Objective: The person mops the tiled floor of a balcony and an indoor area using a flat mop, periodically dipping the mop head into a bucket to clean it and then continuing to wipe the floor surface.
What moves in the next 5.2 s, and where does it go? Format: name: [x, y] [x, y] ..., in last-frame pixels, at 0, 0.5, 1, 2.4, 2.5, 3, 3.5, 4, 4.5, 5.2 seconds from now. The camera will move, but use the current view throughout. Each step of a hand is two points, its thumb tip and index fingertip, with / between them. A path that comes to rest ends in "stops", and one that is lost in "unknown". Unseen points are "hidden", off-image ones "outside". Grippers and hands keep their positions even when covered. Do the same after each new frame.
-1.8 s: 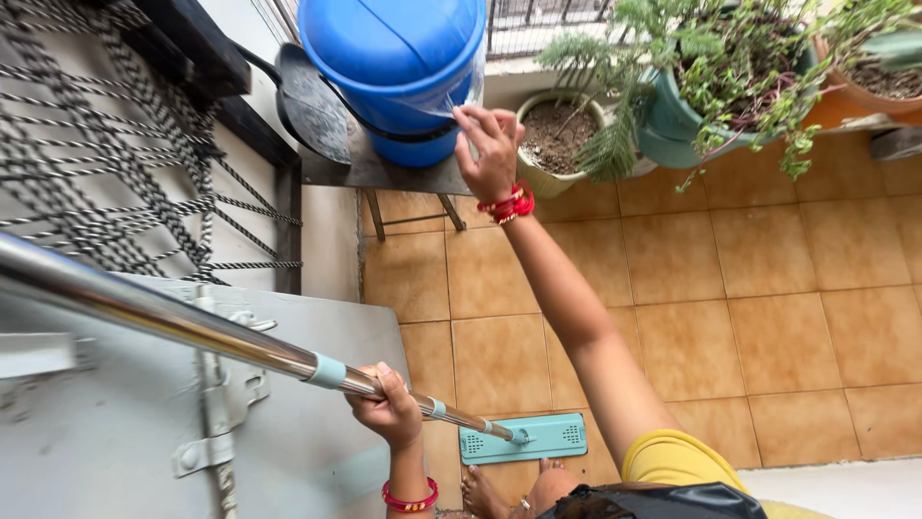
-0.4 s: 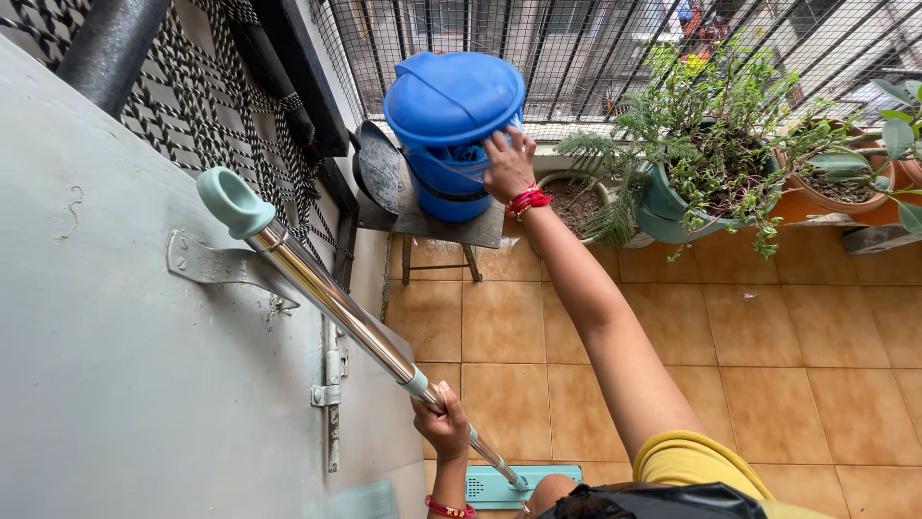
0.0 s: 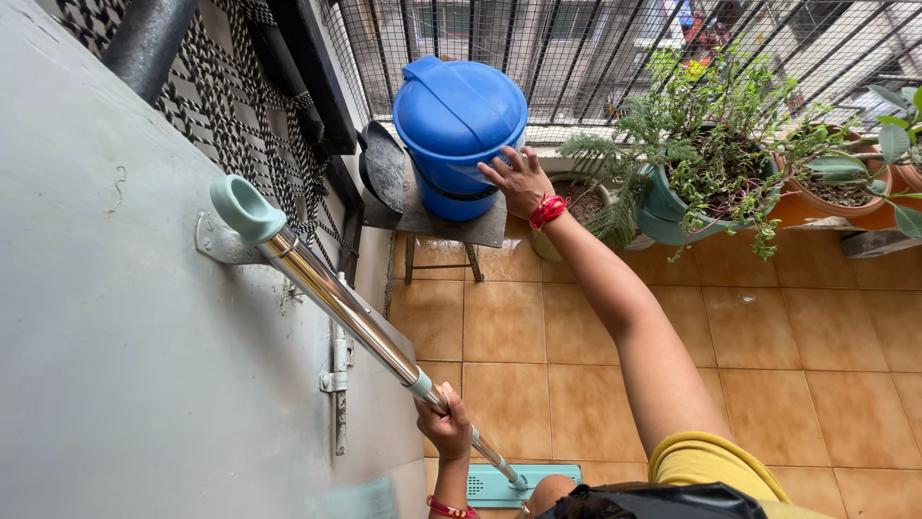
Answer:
flat mop with steel handle and teal head: [429, 395] [421, 410] [420, 416] outside outside outside outside outside hidden hidden
left hand: [447, 385]/[440, 392] [438, 399]/[431, 406] [438, 405]/[432, 411] outside outside outside outside outside outside outside
right hand: [513, 185]/[480, 163] [503, 180]/[509, 152] [518, 174]/[537, 154] unknown

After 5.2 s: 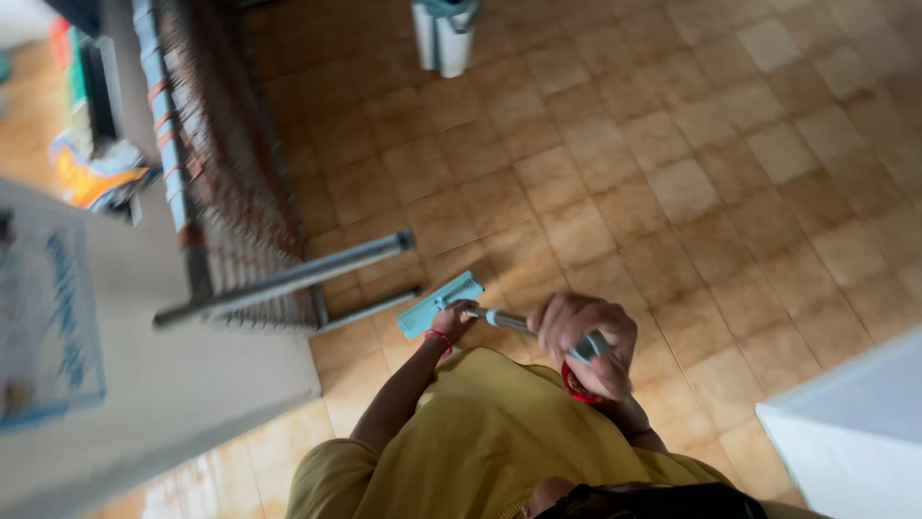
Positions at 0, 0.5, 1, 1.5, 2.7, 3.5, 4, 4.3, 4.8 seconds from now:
flat mop with steel handle and teal head: [478, 313] [442, 50] outside outside outside outside outside outside outside
teal and white mop bucket: [445, 32] [445, 32] [445, 32] [445, 32] [445, 32] [443, 6] outside outside outside
left hand: [482, 317]/[479, 302] [453, 44]/[444, 39] outside outside outside outside outside outside outside
right hand: [604, 369]/[575, 336] [716, 197]/[731, 195] [596, 44]/[596, 61] outside outside outside outside outside outside

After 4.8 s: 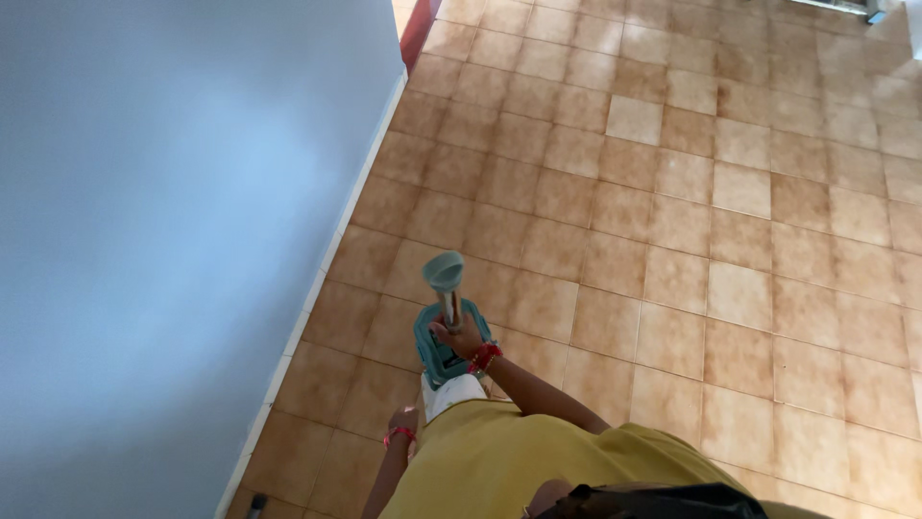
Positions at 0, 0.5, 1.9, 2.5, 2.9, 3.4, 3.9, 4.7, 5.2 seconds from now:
flat mop with steel handle and teal head: [454, 320] [448, 133] outside [500, 28] outside [503, 24] outside [503, 12] outside
teal and white mop bucket: [452, 346] [426, 235] [444, 95] [480, 117] stops
left hand: [419, 384]/[415, 395] [354, 297]/[357, 303] [329, 175]/[329, 177] [418, 80]/[420, 80] [410, 77]/[409, 81] [426, 43]/[426, 47] [400, 58]/[399, 65] [400, 21]/[402, 29] [403, 50]/[404, 55]
right hand: [433, 325]/[434, 326] [423, 129]/[422, 145] outside [484, 24]/[482, 32] outside [494, 14]/[492, 27] outside [491, 3]/[488, 10] outside

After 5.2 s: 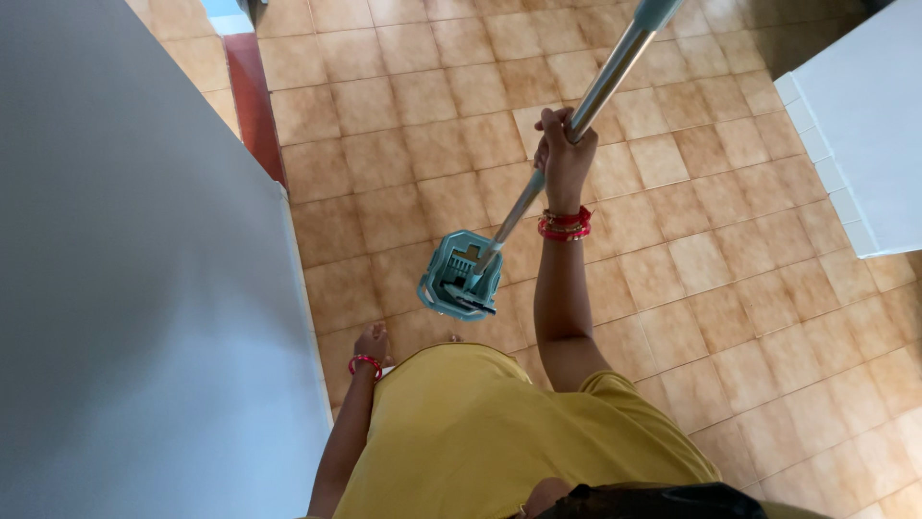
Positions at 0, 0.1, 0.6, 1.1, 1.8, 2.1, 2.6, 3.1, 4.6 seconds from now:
flat mop with steel handle and teal head: [571, 133] [577, 117] [581, 66] [588, 46] [524, 152] [513, 195] [534, 212] [515, 198] [657, 510]
left hand: [391, 317]/[386, 311] [391, 316]/[385, 311] [392, 315]/[388, 309] [397, 288]/[395, 281] [555, 152]/[539, 148] [522, 196]/[510, 190] [472, 229]/[460, 206] [433, 276]/[419, 259] [659, 473]/[680, 451]
right hand: [549, 112]/[547, 127] [556, 90]/[552, 111] [577, 13]/[573, 37] [576, 4]/[572, 26] [529, 176]/[509, 163] [531, 173]/[513, 161] [515, 189]/[514, 199] [492, 201]/[492, 193] [659, 484]/[665, 483]

